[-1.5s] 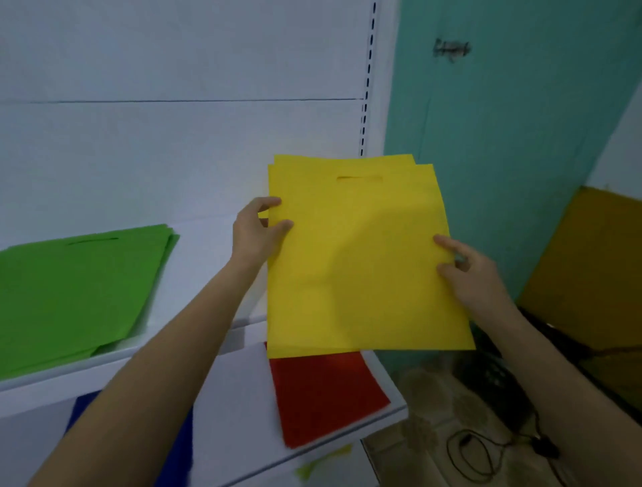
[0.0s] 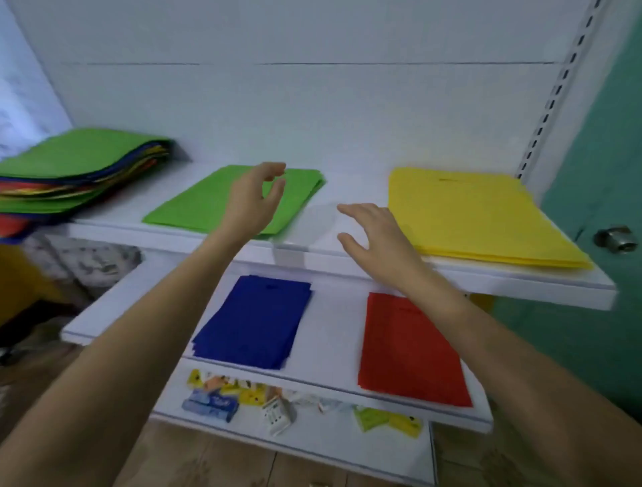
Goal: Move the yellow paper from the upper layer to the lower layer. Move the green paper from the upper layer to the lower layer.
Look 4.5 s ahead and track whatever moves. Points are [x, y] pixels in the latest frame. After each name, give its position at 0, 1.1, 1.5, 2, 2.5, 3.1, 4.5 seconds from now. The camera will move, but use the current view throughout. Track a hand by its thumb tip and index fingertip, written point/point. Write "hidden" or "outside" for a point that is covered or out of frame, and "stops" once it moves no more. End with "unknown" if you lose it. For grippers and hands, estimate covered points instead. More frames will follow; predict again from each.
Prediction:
green bag: [80, 153] [80, 153] [80, 153] [72, 156] [50, 157] [37, 161] [171, 171]
left hand: [280, 177]/[282, 165] outside outside/[8, 134] [45, 157]/[55, 149] [28, 163]/[49, 151] [39, 146]/[50, 135] [194, 153]/[195, 132]
right hand: [340, 238]/[339, 216] [24, 144]/[27, 129] [80, 141]/[91, 130] [92, 157]/[120, 149] [97, 165]/[121, 155] [96, 177]/[121, 164] [263, 189]/[276, 163]

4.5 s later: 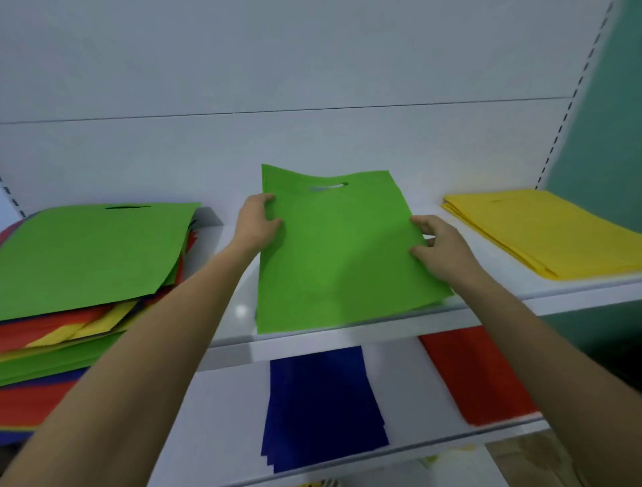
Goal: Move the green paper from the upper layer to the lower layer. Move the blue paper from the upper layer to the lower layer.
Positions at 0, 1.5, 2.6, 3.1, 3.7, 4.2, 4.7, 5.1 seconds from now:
green bag: [343, 249] [1, 286] [1, 286] [1, 286] hidden hidden hidden hidden
green bag: [90, 256] [144, 254] [166, 286] [219, 260] [355, 275] [343, 262] [338, 252] [338, 252]
left hand: [279, 218]/[267, 193] [27, 265]/[29, 246] [75, 250]/[70, 224] [116, 219]/[110, 166] [278, 239]/[263, 203] [283, 239]/[273, 226] [253, 226]/[244, 202] outside
right hand: [411, 246]/[409, 215] [149, 251]/[182, 233] [189, 301]/[217, 264] [300, 297]/[292, 254] [447, 280]/[440, 244] [401, 253]/[399, 234] [339, 249]/[339, 220] [182, 289]/[189, 260]

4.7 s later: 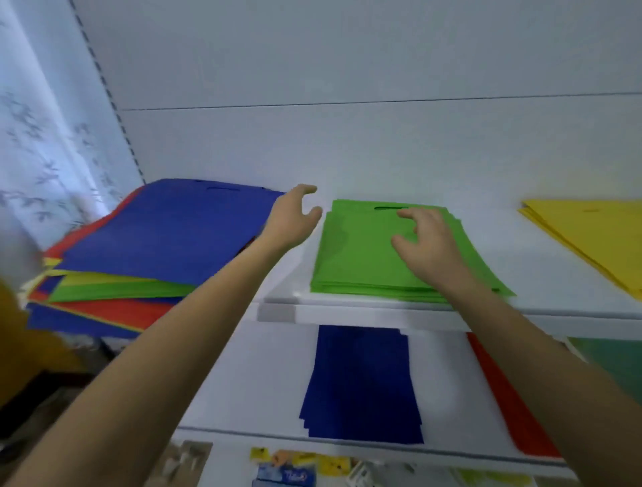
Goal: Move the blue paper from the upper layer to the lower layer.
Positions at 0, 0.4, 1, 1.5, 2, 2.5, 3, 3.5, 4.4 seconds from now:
blue bag: [176, 229] [176, 229] [225, 234] [243, 238] [239, 237] [246, 283] [330, 465] outside [358, 384]
left hand: [316, 205]/[311, 184] [123, 220]/[126, 199] [132, 218]/[135, 202] [138, 206]/[140, 192] [156, 206]/[150, 191] [159, 214]/[167, 194] [243, 390]/[247, 359] outside/[308, 462] [317, 372]/[313, 357]
right hand: [393, 235]/[398, 209] [252, 249]/[259, 227] [233, 223]/[260, 214] [250, 236]/[266, 214] [248, 222]/[270, 206] [264, 279]/[279, 238] outside outside [391, 437]/[403, 416]

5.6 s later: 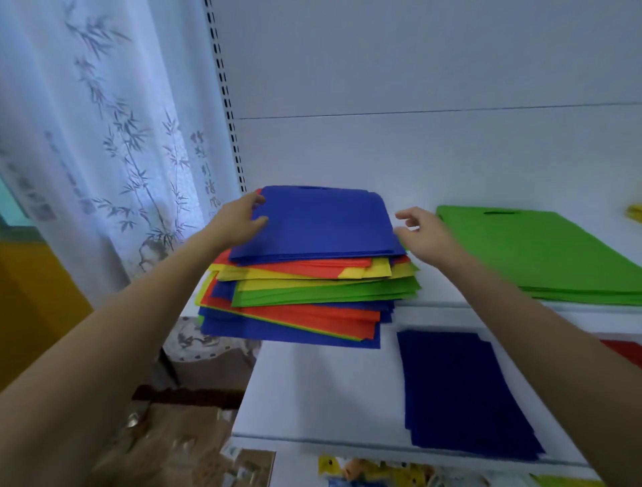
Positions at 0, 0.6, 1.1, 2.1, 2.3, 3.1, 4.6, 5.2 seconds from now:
blue bag: [319, 221] [335, 234] [347, 236] [408, 292] [456, 336] [511, 462] [462, 394] [462, 394]
left hand: [265, 217]/[262, 198] [290, 223]/[278, 209] [276, 223]/[271, 214] [337, 238]/[341, 233] [375, 267]/[368, 233] [442, 423]/[438, 393] [466, 317]/[450, 283] [257, 224]/[257, 210]
right hand: [393, 226]/[394, 214] [392, 233]/[403, 221] [401, 237]/[405, 218] [482, 298]/[480, 261] [549, 356]/[542, 312] outside/[571, 461] [512, 323]/[488, 294] [395, 221]/[398, 212]

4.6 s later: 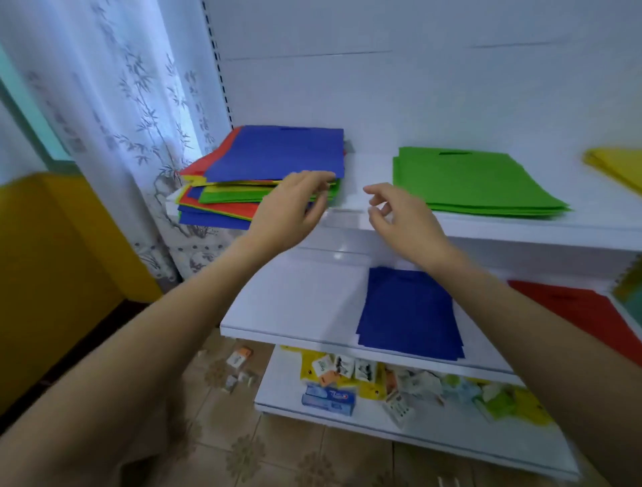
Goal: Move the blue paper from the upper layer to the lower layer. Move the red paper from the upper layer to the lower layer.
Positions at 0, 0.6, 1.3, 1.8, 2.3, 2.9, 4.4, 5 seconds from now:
blue bag: [281, 153] [281, 153] [331, 182] [330, 183] [336, 186] [393, 228] [409, 310] [391, 295]
left hand: [326, 191]/[330, 175] [227, 148]/[229, 138] [246, 152]/[240, 140] [253, 149]/[247, 140] [276, 152]/[266, 133] [326, 177]/[330, 143] [377, 299]/[374, 289] [373, 285]/[377, 267]
right hand: [371, 205]/[363, 187] [334, 147]/[342, 142] [343, 156]/[359, 144] [342, 159]/[353, 143] [356, 169]/[369, 152] [467, 251]/[463, 218] [449, 334]/[456, 326] [422, 306]/[411, 283]

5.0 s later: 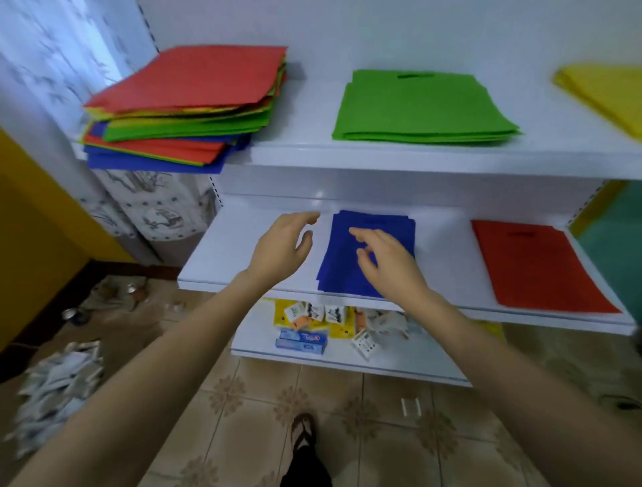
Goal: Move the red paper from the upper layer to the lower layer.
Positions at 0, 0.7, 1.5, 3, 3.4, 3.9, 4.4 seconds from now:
red bags: [196, 77] [196, 77] [270, 113] [301, 145] [422, 310] [485, 426] [536, 328]
left hand: [310, 228]/[316, 208] [134, 61]/[137, 47] [169, 69]/[166, 56] [200, 59]/[195, 23] [372, 257]/[377, 225] [446, 360]/[457, 345] [505, 283]/[504, 261]
right hand: [360, 247]/[350, 224] [253, 64]/[262, 52] [272, 83]/[284, 67] [320, 127]/[314, 76] [501, 400]/[513, 359] outside/[591, 463] outside/[641, 330]

